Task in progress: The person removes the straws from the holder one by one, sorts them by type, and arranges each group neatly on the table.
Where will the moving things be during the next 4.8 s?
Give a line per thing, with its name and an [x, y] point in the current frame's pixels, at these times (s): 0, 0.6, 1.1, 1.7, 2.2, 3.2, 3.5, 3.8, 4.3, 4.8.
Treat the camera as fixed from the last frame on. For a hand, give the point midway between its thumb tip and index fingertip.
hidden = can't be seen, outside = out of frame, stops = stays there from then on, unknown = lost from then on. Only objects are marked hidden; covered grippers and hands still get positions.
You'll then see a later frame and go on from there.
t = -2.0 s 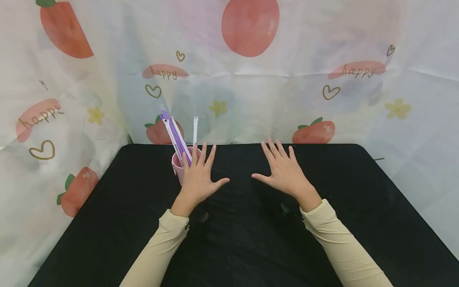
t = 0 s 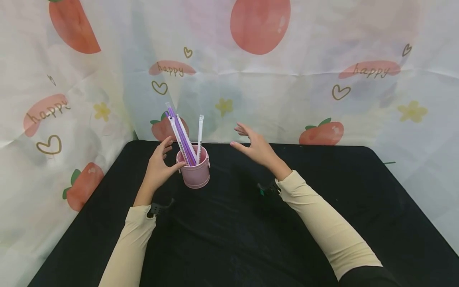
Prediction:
white paper-wrapped straw: [200, 140] [200, 140] [200, 140] [200, 140] [200, 140] [198, 140] [197, 139] [196, 140] [200, 135] [201, 130]
left hand: [187, 150] [181, 149] [185, 155] [190, 157] stops
right hand: [242, 133] [225, 128] [221, 130] [217, 131] [212, 134] [207, 142] [206, 141] [206, 141] [209, 136] [209, 126]

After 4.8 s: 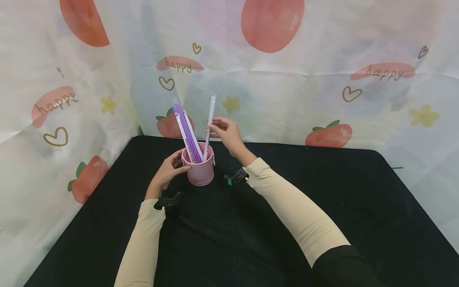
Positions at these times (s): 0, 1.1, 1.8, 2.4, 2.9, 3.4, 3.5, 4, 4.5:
white paper-wrapped straw: [209, 128] [235, 117] [254, 151] [267, 174] [265, 179] [263, 182] [263, 182] [262, 184] [262, 185]
right hand: [217, 124] [241, 110] [262, 141] [275, 163] [272, 168] [271, 169] [271, 169] [270, 172] [269, 174]

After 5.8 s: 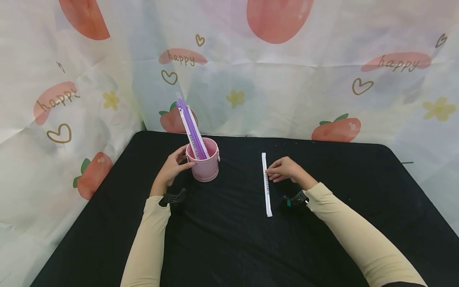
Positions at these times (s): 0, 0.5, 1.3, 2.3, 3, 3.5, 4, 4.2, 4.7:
purple straw in clear wrapper: [193, 128] [193, 128] [193, 128] [193, 128] [193, 128] [187, 132] [184, 133] [184, 133] [188, 131]
right hand: [275, 172] [276, 166] [251, 139] [211, 128] [205, 134] [200, 138] [198, 144] [198, 145] [201, 142]

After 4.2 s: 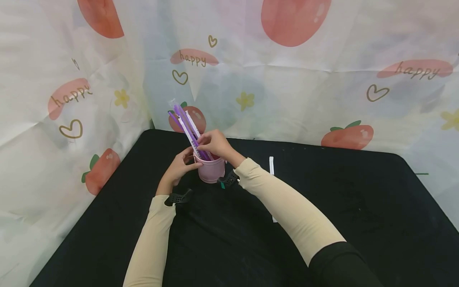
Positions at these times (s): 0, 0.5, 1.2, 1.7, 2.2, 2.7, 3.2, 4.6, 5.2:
purple straw in clear wrapper: [193, 133] [197, 132] [205, 125] [209, 116] [216, 107] [231, 100] [249, 109] [295, 150] [305, 165]
right hand: [206, 146] [209, 143] [215, 134] [217, 124] [222, 111] [235, 103] [252, 114] [299, 151] [310, 164]

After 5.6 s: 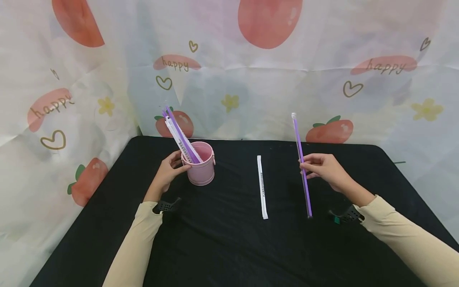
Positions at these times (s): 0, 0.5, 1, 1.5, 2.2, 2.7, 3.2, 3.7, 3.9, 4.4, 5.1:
purple straw in clear wrapper: [302, 166] [317, 173] [326, 180] [328, 184] [328, 188] stops
right hand: [306, 164] [322, 169] [331, 175] [331, 179] [333, 183] [333, 185] [334, 184] [328, 163] [318, 153] [282, 140] [240, 129]

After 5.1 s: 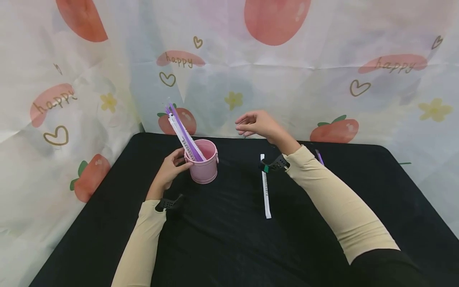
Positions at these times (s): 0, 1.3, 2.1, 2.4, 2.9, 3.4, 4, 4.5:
white paper-wrapped straw: [184, 139] [182, 138] [179, 143] [179, 143] [180, 142] [184, 136] [193, 126] [201, 119]
right hand: [244, 127] [197, 145] [194, 153] [195, 153] [195, 153] [195, 143] [200, 130] [208, 122]

